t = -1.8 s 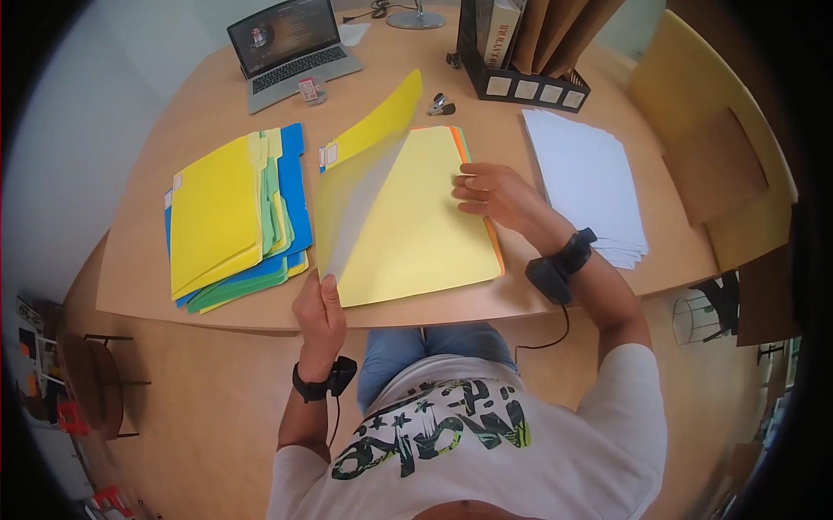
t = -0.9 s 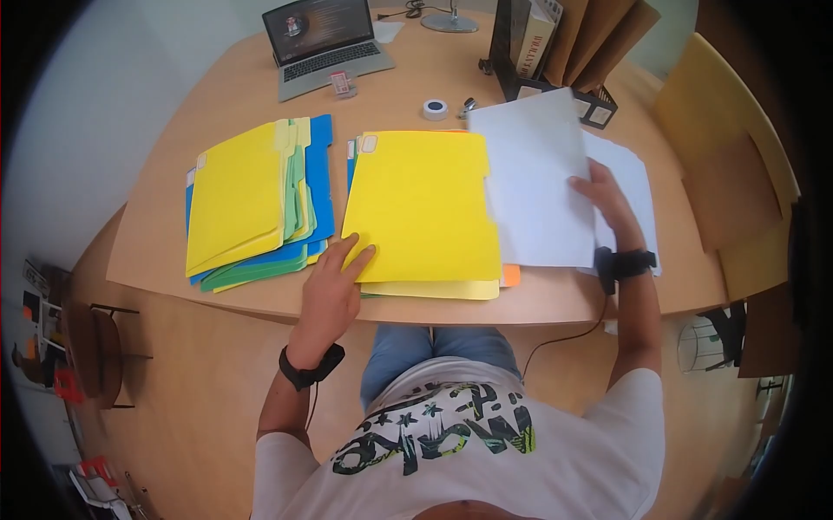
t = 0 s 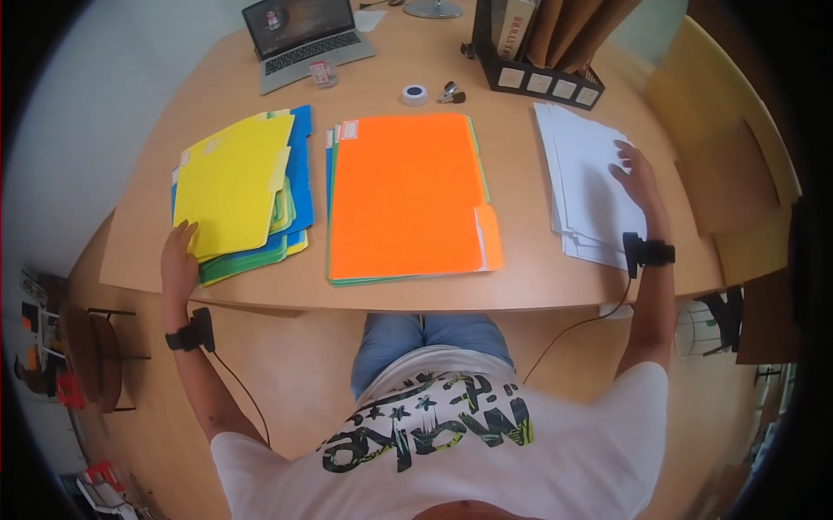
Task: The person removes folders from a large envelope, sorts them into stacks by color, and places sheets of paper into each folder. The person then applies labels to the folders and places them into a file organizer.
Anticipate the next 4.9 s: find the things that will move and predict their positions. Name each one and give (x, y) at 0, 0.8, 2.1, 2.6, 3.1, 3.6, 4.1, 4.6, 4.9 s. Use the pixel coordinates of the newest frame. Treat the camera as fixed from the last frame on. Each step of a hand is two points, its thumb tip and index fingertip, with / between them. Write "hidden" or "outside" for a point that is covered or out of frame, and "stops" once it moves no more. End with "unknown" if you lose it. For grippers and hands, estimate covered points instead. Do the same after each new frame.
orange folder: (407, 195) (410, 195) (404, 189) (390, 179) (236, 185) (220, 189) stops
green folder: hidden hidden hidden (406, 198) (406, 198) (406, 198) (408, 194) (407, 188) (394, 180)
white paper sheet: (480, 240) (480, 240) (426, 228) (462, 193) (594, 178) (601, 185) stops
white paper sheet: hidden hidden hidden hidden hidden hidden hidden (440, 245) (429, 217)
left hand: (186, 252)/(194, 226) (384, 277)/(369, 226) (344, 252)/(344, 246) (308, 245)/(329, 210) (175, 238)/(182, 214) (220, 248)/(216, 217) (391, 272)/(376, 226) (372, 254)/(377, 238) (356, 248)/(355, 234)
right hand: (612, 167)/(617, 143) (492, 191)/(486, 197) (470, 171)/(458, 185) (508, 182)/(499, 161) (643, 193)/(643, 180) (630, 185)/(637, 167) (480, 180)/(470, 179) (480, 176)/(473, 182) (468, 182)/(484, 197)

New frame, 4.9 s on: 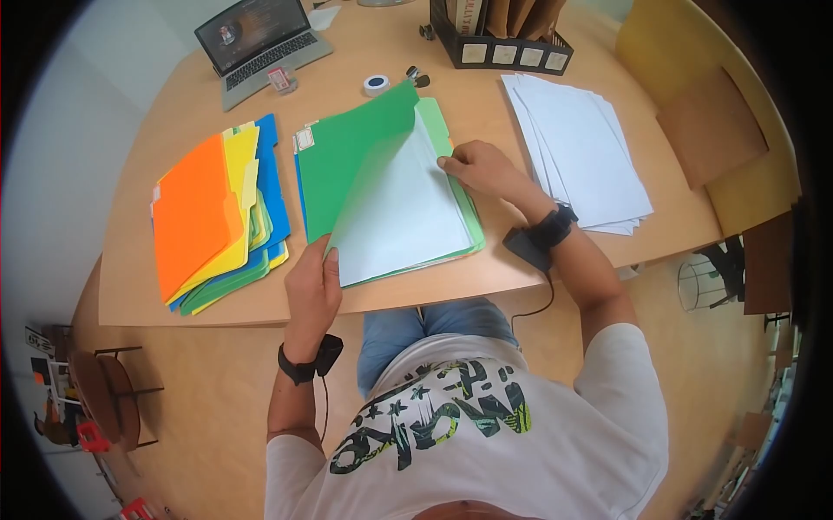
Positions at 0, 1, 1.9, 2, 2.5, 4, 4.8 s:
green folder: (364, 175) (362, 163) (381, 178) (379, 169) (265, 176) (207, 202) (207, 202)
green folder: hidden hidden hidden hidden (366, 211) (383, 180) (380, 178)
white paper sheet: (404, 208) (402, 197) (409, 248) (397, 239) (460, 146) (578, 148) (578, 148)
white paper sheet: hidden hidden hidden hidden hidden (403, 210) (413, 229)
left hand: (333, 252)/(331, 238) (328, 253)/(323, 236) (321, 266)/(335, 225) (303, 256)/(326, 215) (171, 229)/(180, 198) (364, 240)/(367, 231) (362, 246)/(359, 229)
right hand: (441, 165)/(461, 178) (430, 177)/(434, 167) (442, 189)/(426, 148) (441, 185)/(423, 159) (533, 145)/(516, 128) (462, 161)/(450, 160) (437, 177)/(436, 163)

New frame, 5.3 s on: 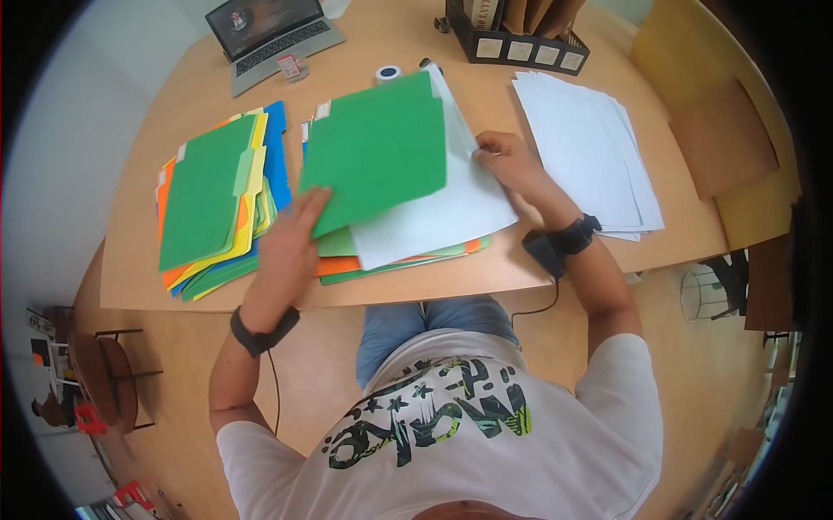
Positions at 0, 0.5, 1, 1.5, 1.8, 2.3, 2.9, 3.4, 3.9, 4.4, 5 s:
green folder: (375, 159) (222, 182) (209, 192) (209, 192) (209, 192) (209, 192) (209, 192) (209, 192) hidden hidden hidden
orange folder: (338, 265) (338, 265) (338, 265) (389, 178) (391, 164) (388, 171) (386, 166) (363, 170) (210, 191) (204, 199) (204, 199)
white paper sheet: (442, 188) (567, 139) (588, 152) (588, 152) (588, 152) (588, 152) (588, 152) (588, 152) hidden hidden hidden
white paper sheet: hidden hidden hidden hidden (419, 235) (410, 213) (416, 221) (453, 167) (583, 146) (588, 152) (588, 152)
left hand: (301, 238)/(326, 191) (163, 241)/(166, 207) (190, 253)/(190, 221) (387, 264)/(380, 208) (372, 237)/(372, 212) (337, 214)/(341, 199) (356, 237)/(367, 210) (279, 229)/(309, 185) (157, 255)/(162, 220) (230, 253)/(228, 209) (373, 260)/(366, 214)
right hand: (477, 156)/(469, 155) (624, 145)/(624, 143) (632, 147)/(634, 141) (463, 151)/(455, 150) (469, 151)/(457, 154) (436, 170)/(462, 175) (438, 164)/(439, 125) (491, 140)/(479, 108) (632, 145)/(625, 123) (618, 134)/(616, 117) (464, 150)/(456, 150)

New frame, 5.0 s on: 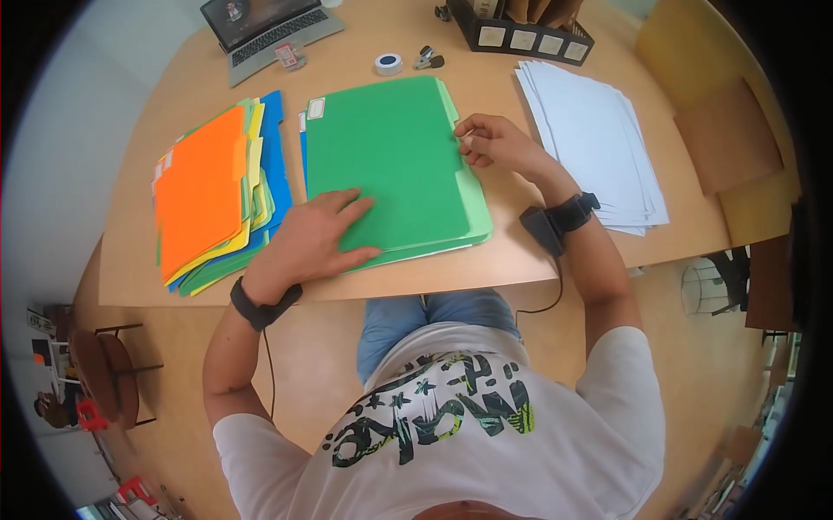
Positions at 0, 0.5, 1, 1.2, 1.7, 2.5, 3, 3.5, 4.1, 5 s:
green folder: (391, 164) (388, 158) (375, 151) (374, 152) (386, 159) (216, 178) (197, 189) stops
green folder: hidden hidden hidden hidden hidden (391, 176) (391, 176) (392, 172) (385, 163) (374, 165)
white paper sheet: hidden (412, 220) (408, 198) (408, 202) (415, 240) (571, 128) (594, 143) stops
left hand: (372, 251)/(365, 203) (348, 228)/(358, 210) (336, 230)/(340, 201) (342, 231)/(347, 204) (345, 244)/(361, 209) (157, 247)/(162, 215) (191, 249)/(190, 209) (394, 263)/(382, 206) (360, 234)/(368, 208) (351, 241)/(352, 204)
right hand: (466, 138)/(458, 138) (464, 144)/(461, 151) (439, 169)/(461, 164) (435, 182)/(449, 166) (426, 157)/(427, 121) (621, 135)/(618, 106) (626, 141)/(624, 117) (462, 143)/(454, 142) (466, 149)/(468, 160) (434, 156)/(437, 143)

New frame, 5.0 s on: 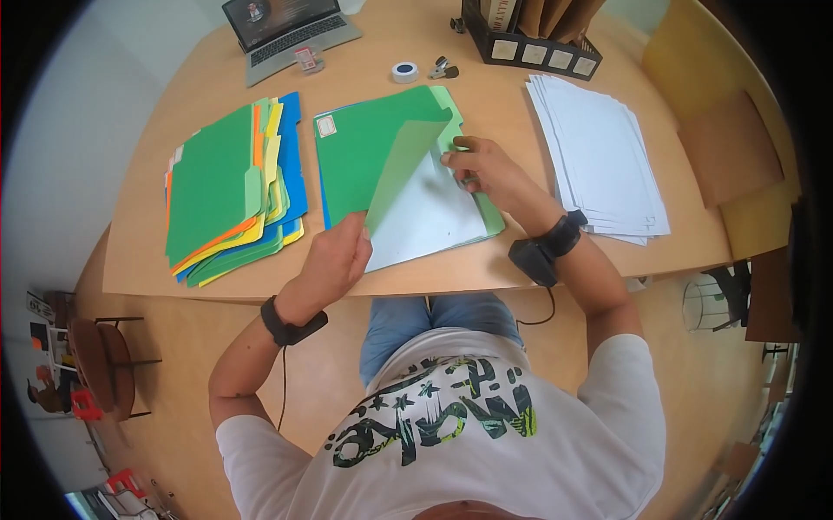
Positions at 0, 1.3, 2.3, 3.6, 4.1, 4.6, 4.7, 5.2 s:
green folder: (388, 166) (215, 175) (214, 175) (214, 175) (214, 175) hidden hidden hidden
blue folder: hidden (400, 179) (400, 171) (404, 162) (315, 162) (210, 175) stops
white paper sheet: (427, 211) (597, 148) (603, 158) (603, 158) hidden hidden hidden hidden
white paper sheet: hidden hidden (443, 238) (443, 223) (528, 116) (592, 138) (592, 140) (603, 154)
left hand: (363, 238)/(366, 202) (173, 250)/(182, 220) (385, 245)/(381, 208) (364, 238)/(375, 208) (231, 205)/(240, 164) (183, 252)/(188, 224) (186, 252)/(186, 222) (393, 250)/(385, 202)
right hand: (445, 161)/(448, 150) (631, 164)/(640, 156) (485, 145)/(475, 145) (469, 175)/(470, 153) (603, 126)/(602, 106) (642, 163)/(636, 152) (641, 157)/(637, 146) (482, 154)/(474, 151)

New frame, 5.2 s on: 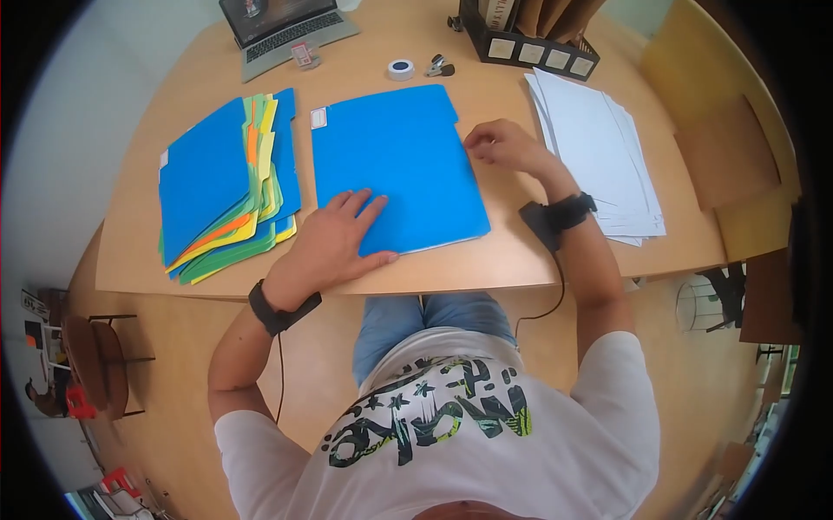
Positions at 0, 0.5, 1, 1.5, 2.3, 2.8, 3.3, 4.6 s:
blue folder: (396, 172) (385, 161) (368, 157) (332, 184) (208, 171) (208, 176) (229, 178) (242, 106)
stack of colored folders: (229, 188) (229, 188) (229, 188) (229, 188) (229, 188) (244, 176) (214, 202) (208, 123)
white paper sheet: hidden (428, 214) (406, 190) (459, 126) (588, 146) stops
left hand: (387, 248)/(380, 200) (368, 232)/(378, 212) (350, 222)/(350, 207) (235, 195)/(244, 168) (175, 251)/(180, 228) (186, 225)/(166, 212) (179, 201)/(163, 210) (175, 160)/(171, 138)
right hand: (479, 152)/(470, 149) (471, 160)/(468, 160) (429, 188)/(445, 172) (523, 133)/(520, 119) (630, 176)/(639, 160) (620, 168)/(642, 163) (561, 106)/(531, 101) (299, 91)/(310, 82)

